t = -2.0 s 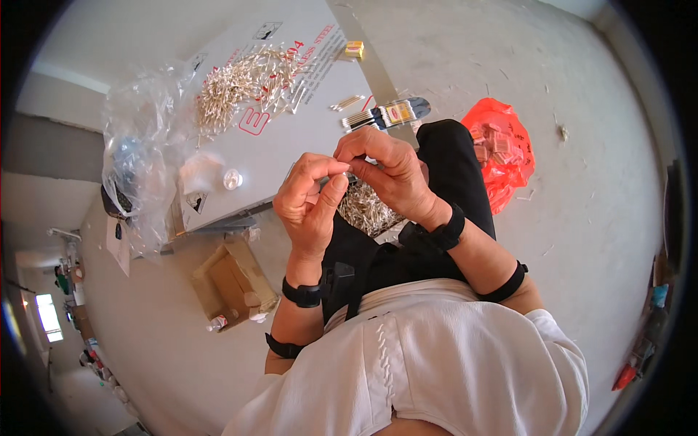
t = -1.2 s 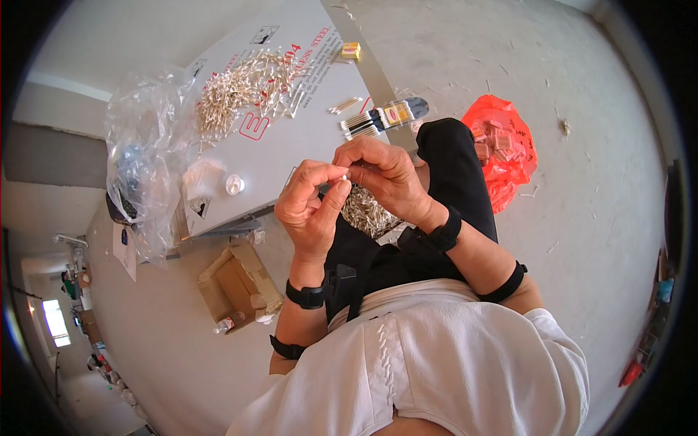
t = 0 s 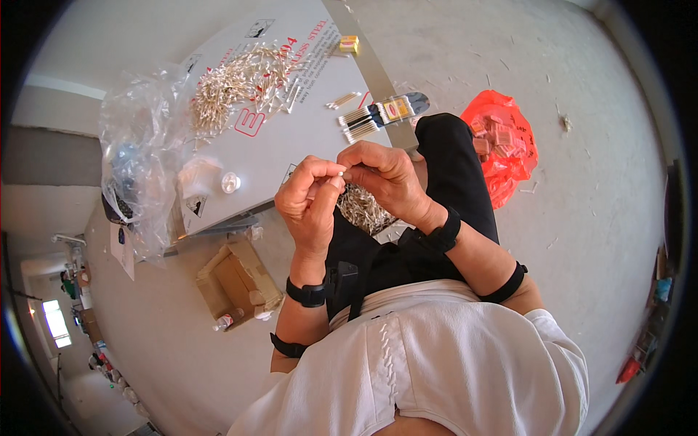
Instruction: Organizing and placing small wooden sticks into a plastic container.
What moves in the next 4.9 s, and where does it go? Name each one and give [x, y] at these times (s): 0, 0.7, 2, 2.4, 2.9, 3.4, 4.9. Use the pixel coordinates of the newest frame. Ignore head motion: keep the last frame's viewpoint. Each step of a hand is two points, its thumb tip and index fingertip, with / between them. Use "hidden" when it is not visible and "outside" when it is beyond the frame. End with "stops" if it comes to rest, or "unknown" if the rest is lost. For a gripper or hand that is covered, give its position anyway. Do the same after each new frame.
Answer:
single cotton swab: [342, 173] [344, 155] [368, 141] [368, 139] [367, 138] [365, 139] hidden
left hand: [337, 178]/[339, 173] [326, 147]/[330, 146] [361, 140]/[359, 139] [356, 140]/[359, 132] [355, 138]/[358, 131] [353, 138]/[351, 132] [359, 135]/[363, 128]
right hand: [345, 176]/[341, 170] [348, 162]/[348, 162] [369, 143]/[368, 144] [374, 145]/[373, 142] [373, 144]/[372, 141] [369, 147]/[368, 147] [380, 138]/[379, 128]

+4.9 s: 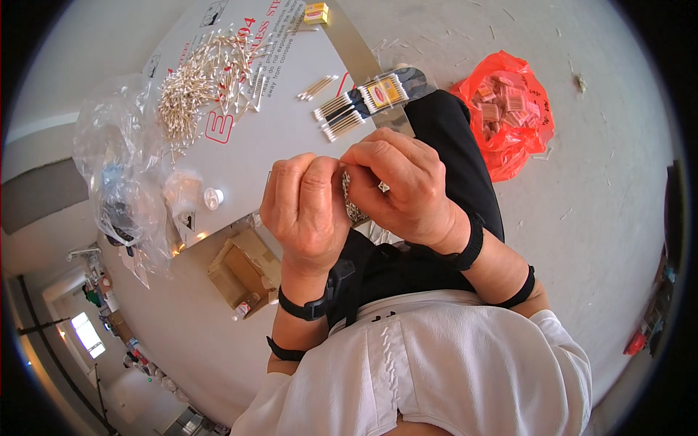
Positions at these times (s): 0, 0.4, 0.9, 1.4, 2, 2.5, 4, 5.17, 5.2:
single cotton swab: hidden hidden hidden [363, 146] [343, 179] hidden hidden hidden hidden
left hand: [328, 163]/[331, 158] [332, 168]/[332, 159] [336, 166]/[335, 159] [336, 167]/[322, 167] [350, 178]/[331, 176] [350, 189]/[343, 182] [319, 99]/[317, 97] [318, 121]/[326, 106] [320, 121]/[327, 105]
right hand: [357, 165]/[351, 159] [359, 170]/[353, 161] [367, 163]/[366, 166] [372, 141]/[368, 147] [352, 171]/[346, 177] [358, 181]/[375, 179] [360, 163]/[361, 159] [358, 154]/[356, 151] [358, 154]/[356, 151]

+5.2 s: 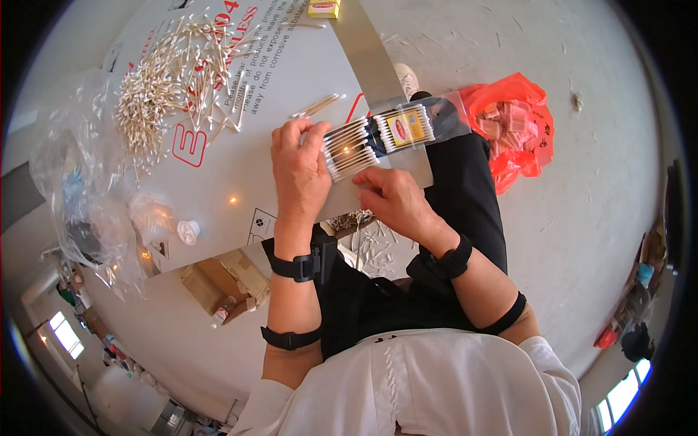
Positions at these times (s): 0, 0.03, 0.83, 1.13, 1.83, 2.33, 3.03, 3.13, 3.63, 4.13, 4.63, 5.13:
row of cotton swabs: [349, 149] [349, 149] [345, 153] [346, 151] [359, 145] stops
clear plastic packet with yellow label: [409, 126] [409, 126] [409, 126] [409, 126] [409, 126] [413, 124] [411, 124] [412, 124] [411, 122] [413, 121] [440, 120] [403, 127]
left hand: [316, 147]/[327, 130] [318, 147]/[329, 129] [298, 153]/[294, 122] [308, 146]/[304, 114] [369, 174]/[336, 127] [376, 172]/[341, 126] stops
right hand: [363, 193]/[360, 186] [363, 193]/[359, 186] [362, 120]/[349, 97] [364, 119]/[354, 98] [394, 148]/[392, 139] [390, 158]/[386, 151] [384, 157]/[381, 144] [384, 149]/[381, 136] [378, 149]/[378, 143] [374, 142]/[373, 134] [389, 156]/[370, 113] [402, 140]/[414, 86]

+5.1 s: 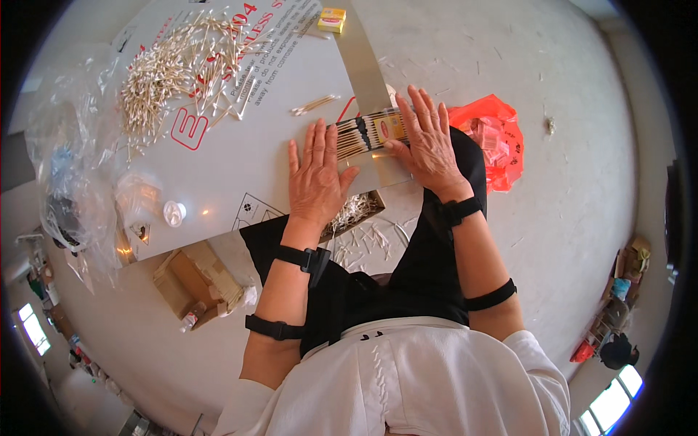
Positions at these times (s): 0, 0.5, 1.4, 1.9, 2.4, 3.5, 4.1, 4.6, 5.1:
row of cotton swabs: [348, 140] [364, 134] [366, 133] [355, 136] [355, 136] [366, 131] [383, 128] hidden hidden
left hand: [359, 166]/[330, 125] [379, 160]/[353, 116] [350, 120]/[339, 95] [344, 105]/[345, 103] [340, 115]/[349, 111] [349, 115]/[342, 94] [363, 108]/[355, 89] [314, 109]/[302, 97] [302, 150]/[295, 139]
right hand: [385, 142]/[399, 95] [377, 152]/[389, 104] [402, 105]/[396, 101] [398, 104]/[393, 101] [398, 105]/[393, 101] [396, 104]/[389, 104] [398, 106]/[389, 106] [397, 118]/[408, 97] [326, 160]/[316, 138]

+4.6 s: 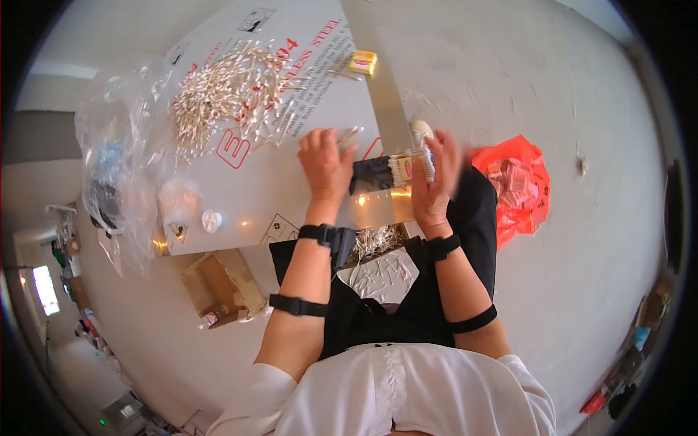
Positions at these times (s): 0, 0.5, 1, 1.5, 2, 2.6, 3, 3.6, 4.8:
small bunch of cotton swabs: hidden hidden [308, 141] [318, 153] [324, 149] [332, 161] [330, 162] [342, 175] [331, 183]
left hand: [347, 145]/[336, 133] [333, 182]/[327, 171] [310, 161]/[305, 158] [307, 118]/[294, 109] [309, 151]/[309, 146] [308, 145]/[306, 146] [311, 161]/[306, 158] [334, 157]/[328, 156] [314, 161]/[309, 155]
right hand: [418, 160]/[429, 141] [353, 193]/[346, 172] [357, 193]/[353, 178] [354, 195]/[349, 179] [351, 194]/[349, 178] [350, 195]/[349, 185] [352, 194]/[351, 186] [352, 195]/[350, 179] [354, 197]/[351, 174]

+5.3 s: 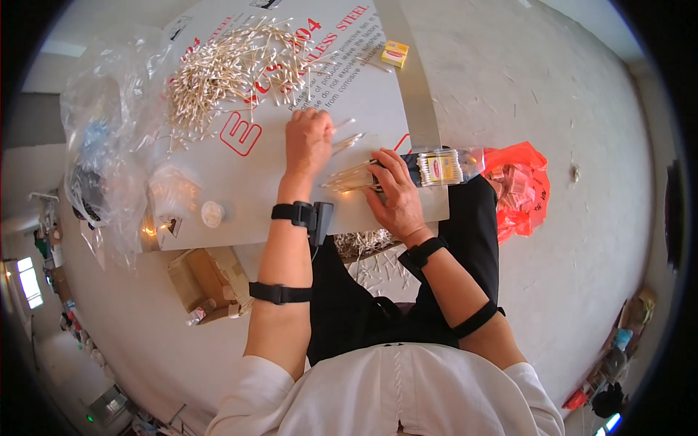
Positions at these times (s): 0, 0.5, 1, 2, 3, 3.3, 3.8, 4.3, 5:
small bunch of cotton swabs: [351, 177] [353, 176] [349, 174] [349, 174] [349, 174] [360, 170] [367, 175] stops
left hand: [329, 128]/[325, 126] [336, 162]/[333, 159] [319, 160]/[319, 155] [353, 217]/[353, 206] [322, 146]/[323, 139] [346, 153]/[346, 150] [377, 200]/[354, 159] [366, 189]/[349, 153] [333, 157]/[336, 131]
right hand: [371, 191]/[372, 167] [369, 190]/[371, 167] [370, 190]/[372, 169] [386, 178]/[385, 152] [383, 176]/[381, 153] [385, 173]/[384, 152] [390, 168]/[388, 150] [385, 168]/[383, 152] [392, 149]/[387, 133]

